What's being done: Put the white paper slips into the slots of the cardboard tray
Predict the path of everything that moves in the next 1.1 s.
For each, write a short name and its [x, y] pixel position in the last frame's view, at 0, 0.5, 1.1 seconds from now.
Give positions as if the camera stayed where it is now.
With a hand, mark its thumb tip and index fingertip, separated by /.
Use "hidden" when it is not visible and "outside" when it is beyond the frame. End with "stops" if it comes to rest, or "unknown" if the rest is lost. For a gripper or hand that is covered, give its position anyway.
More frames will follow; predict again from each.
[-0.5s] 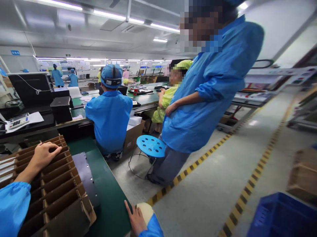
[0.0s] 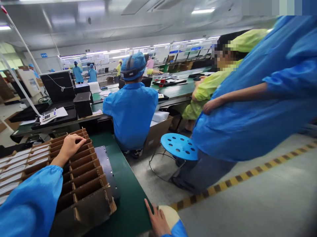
left hand: [86, 139]/[85, 142] [85, 140]/[85, 141] [53, 148]/[48, 141]
right hand: [157, 218]/[145, 202] [152, 233]/[143, 211] [112, 188]/[105, 180]

